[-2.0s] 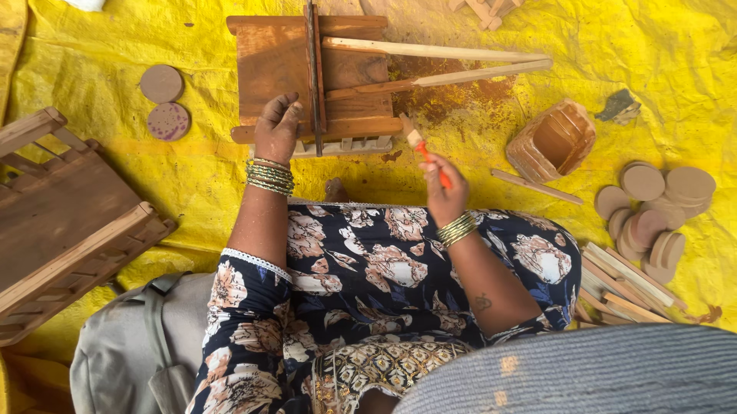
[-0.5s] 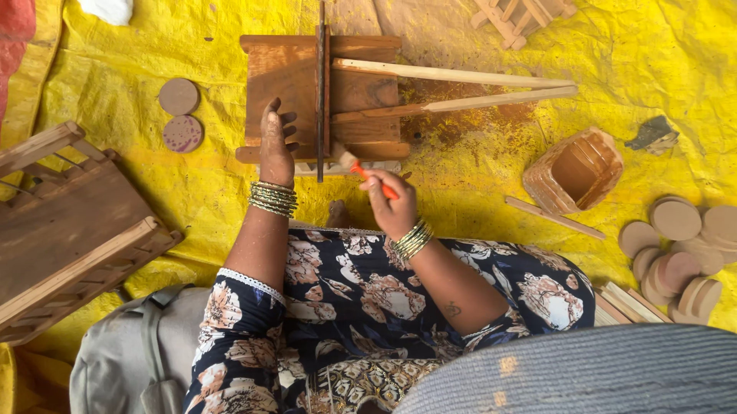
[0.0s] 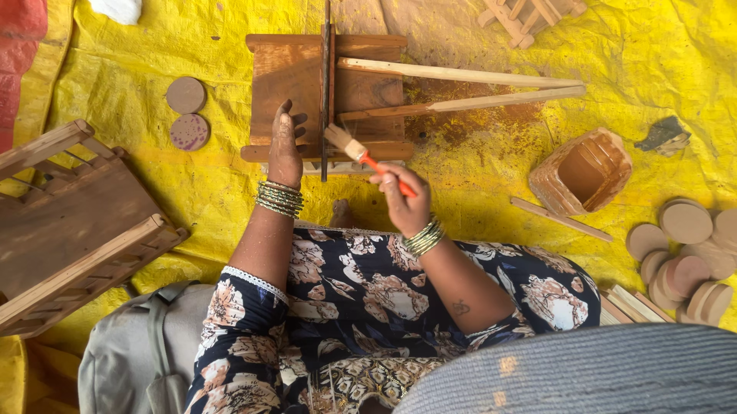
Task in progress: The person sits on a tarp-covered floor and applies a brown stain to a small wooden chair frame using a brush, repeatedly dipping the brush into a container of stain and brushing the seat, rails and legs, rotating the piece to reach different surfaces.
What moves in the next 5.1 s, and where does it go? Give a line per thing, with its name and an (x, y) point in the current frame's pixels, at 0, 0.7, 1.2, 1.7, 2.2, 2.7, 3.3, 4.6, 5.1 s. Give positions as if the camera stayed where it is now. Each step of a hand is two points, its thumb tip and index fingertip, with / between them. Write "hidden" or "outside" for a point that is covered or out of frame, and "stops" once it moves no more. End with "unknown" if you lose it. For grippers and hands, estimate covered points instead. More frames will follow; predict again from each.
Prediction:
orange-handled paintbrush: (368, 161) (399, 156) (415, 139) (499, 127) (403, 143) (395, 106) (489, 95) (597, 186) (595, 186)
left hand: (283, 117)/(286, 101) (281, 120)/(289, 106) (286, 119)/(297, 108) (287, 120)/(300, 109) (292, 121)/(304, 112) (318, 124)/(317, 113) (329, 131)/(315, 114) (329, 138)/(320, 121) (329, 140)/(320, 122)
right hand: (383, 176)/(376, 169) (414, 160)/(412, 156) (414, 155)/(417, 144) (495, 135)/(498, 126) (413, 160)/(412, 148) (405, 124)/(407, 112) (492, 102)/(494, 95) (616, 181)/(607, 179) (613, 180)/(606, 178)

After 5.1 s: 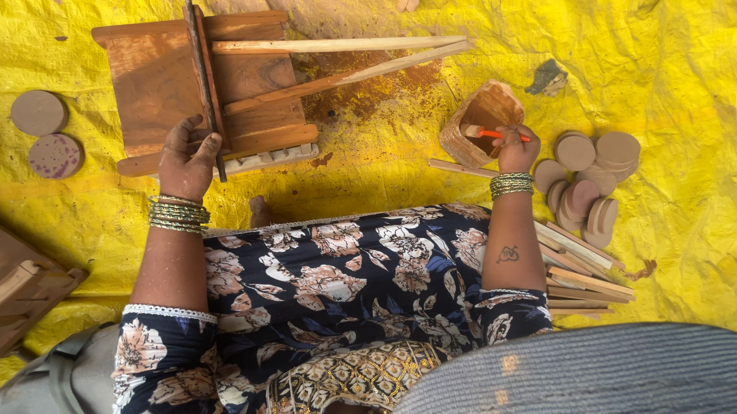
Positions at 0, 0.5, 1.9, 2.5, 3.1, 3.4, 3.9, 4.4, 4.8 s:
orange-handled paintbrush: (493, 135) (492, 133) (507, 125) (470, 92) (250, 33) (260, 20) (309, 20) (335, 29) (255, 35)
wooden frame with two long poles: (207, 92) (207, 92) (206, 90) (199, 93) (182, 88) stops
left hand: (216, 136)/(202, 117) (216, 135)/(201, 117) (217, 136)/(200, 117) (220, 134)/(198, 114) (209, 126)/(189, 108) (215, 123)/(195, 104) (217, 124)/(199, 106) (218, 125)/(197, 104) (212, 127)/(191, 107)
right hand: (506, 126)/(500, 126) (506, 125)/(501, 126) (511, 119)/(507, 117) (496, 103)/(492, 95) (255, 11)/(251, 14) outside/(267, 3) (317, 3)/(311, 11) (341, 11)/(340, 19) (274, 50)/(269, 45)

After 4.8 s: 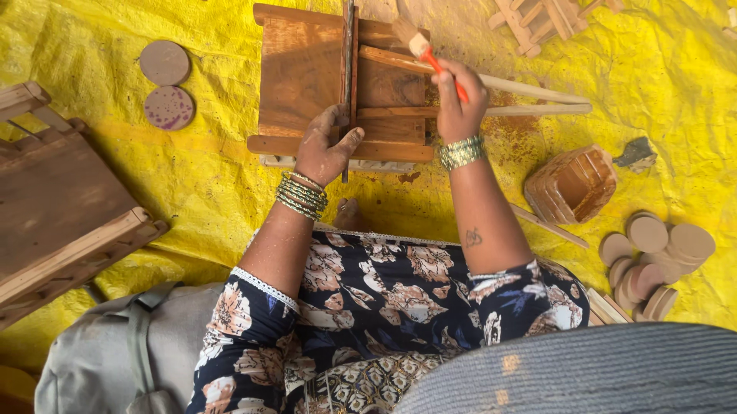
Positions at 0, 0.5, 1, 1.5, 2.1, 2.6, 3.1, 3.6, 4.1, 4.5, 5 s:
orange-handled paintbrush: (428, 58) (428, 94) (427, 102) (419, 96) (457, 55) (412, 35) (563, 66) (541, 117) (487, 111) (576, 117) (556, 142)
wooden frame with two long poles: (344, 86) (346, 87) (344, 90) (345, 89) (340, 88) (342, 86) (344, 85) (351, 88) (357, 92) (358, 93) (366, 112)
left hand: (360, 131)/(343, 106) (361, 132)/(345, 109) (359, 132)/(345, 108) (362, 131)/(349, 105) (361, 133)/(348, 107) (364, 132)/(351, 107) (363, 131)/(350, 106) (357, 133)/(351, 108) (355, 130)/(352, 107) (355, 132)/(350, 106) (364, 153)/(356, 123)
right hand: (442, 76)/(436, 69) (436, 116)/(439, 104) (432, 120)/(435, 110) (413, 118)/(417, 101) (467, 62)/(468, 58) outside/(427, 13) (587, 41)/(574, 48) (544, 121)/(545, 116) (495, 129)/(495, 117) (572, 124)/(580, 114) (563, 152)/(564, 139)

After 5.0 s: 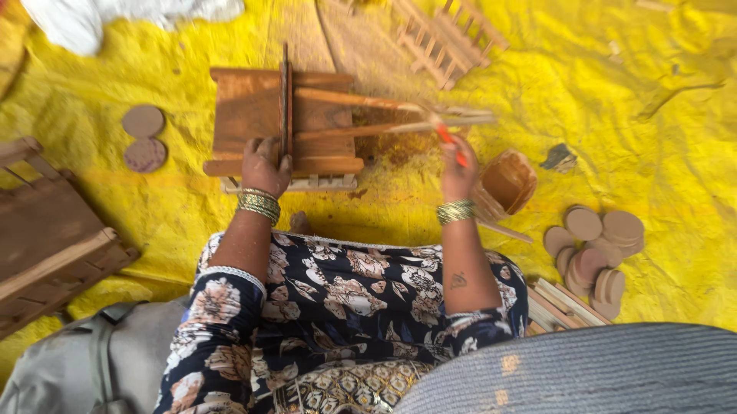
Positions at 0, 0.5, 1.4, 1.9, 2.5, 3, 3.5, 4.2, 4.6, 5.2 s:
orange-handled paintbrush: (444, 135) (541, 211) (522, 197) (534, 192) (516, 194) (518, 191) (537, 182) (432, 120) (447, 123) (483, 120)
wooden frame with two long poles: (286, 123) (287, 147) (291, 126) (298, 116) (296, 118) (294, 117) (287, 112) stops
left hand: (289, 155)/(279, 132) (333, 177)/(322, 150) (332, 179)/(326, 155) (320, 169)/(315, 148) (316, 169)/(310, 150) (318, 166)/(311, 149) (321, 142)/(314, 121) (325, 162)/(313, 128) (327, 167)/(315, 132) (327, 169)/(317, 135)
right hand: (450, 140)/(452, 132) (561, 215)/(559, 212) (532, 183)/(537, 188) (549, 188)/(547, 189) (540, 187)/(533, 192) (546, 187)/(541, 188) (558, 183)/(549, 185) (441, 119)/(439, 118) (451, 124)/(448, 122) (483, 117)/(483, 117)

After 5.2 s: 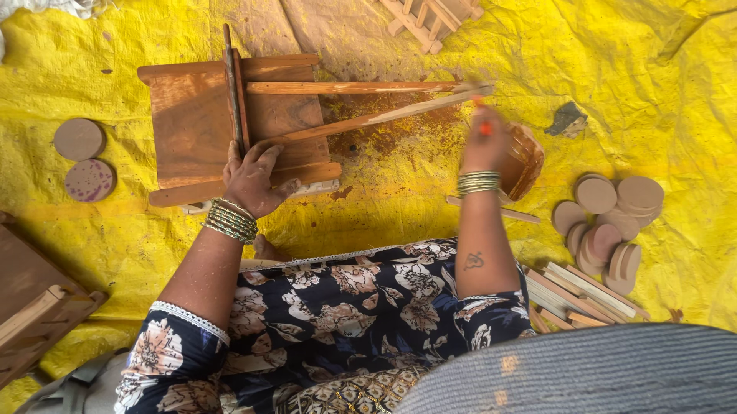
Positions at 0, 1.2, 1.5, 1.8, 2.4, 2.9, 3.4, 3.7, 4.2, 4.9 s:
orange-handled paintbrush: (479, 106) (376, 112) (370, 119) (443, 109) (476, 98) (478, 98) (443, 108) (374, 112) (492, 99) (529, 90)
right hand: (480, 103)/(479, 101) (381, 123)/(380, 120) (378, 138)/(378, 131) (447, 107)/(445, 108) (481, 106)/(478, 103) (491, 101)/(487, 99) (446, 108)/(448, 104) (381, 123)/(380, 117) (510, 97)/(506, 96) (542, 78)/(543, 82)

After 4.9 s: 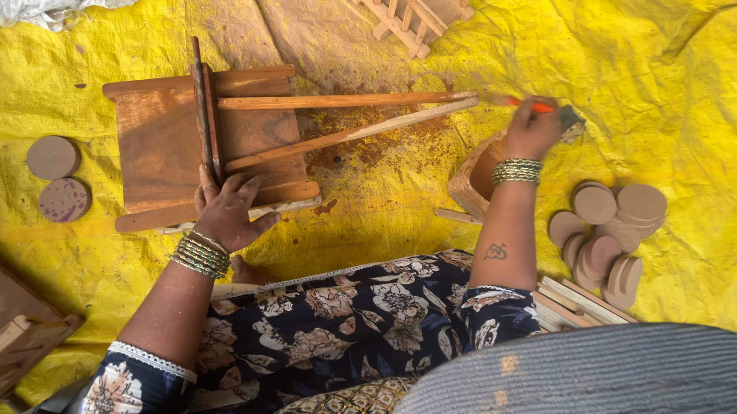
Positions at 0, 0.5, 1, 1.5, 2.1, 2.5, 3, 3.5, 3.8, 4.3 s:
orange-handled paintbrush: (516, 102) (521, 100) (503, 100) (525, 100) (508, 96) (515, 97) (501, 103) (494, 124) (427, 142) (423, 150)
right hand: (529, 89)/(530, 93) (533, 92)/(534, 96) (508, 92)/(511, 98) (531, 93)/(531, 97) (522, 91)/(522, 98) (529, 92)/(531, 97) (512, 95)/(514, 102) (507, 107)/(504, 119) (437, 141)/(436, 139) (423, 166)/(424, 161)

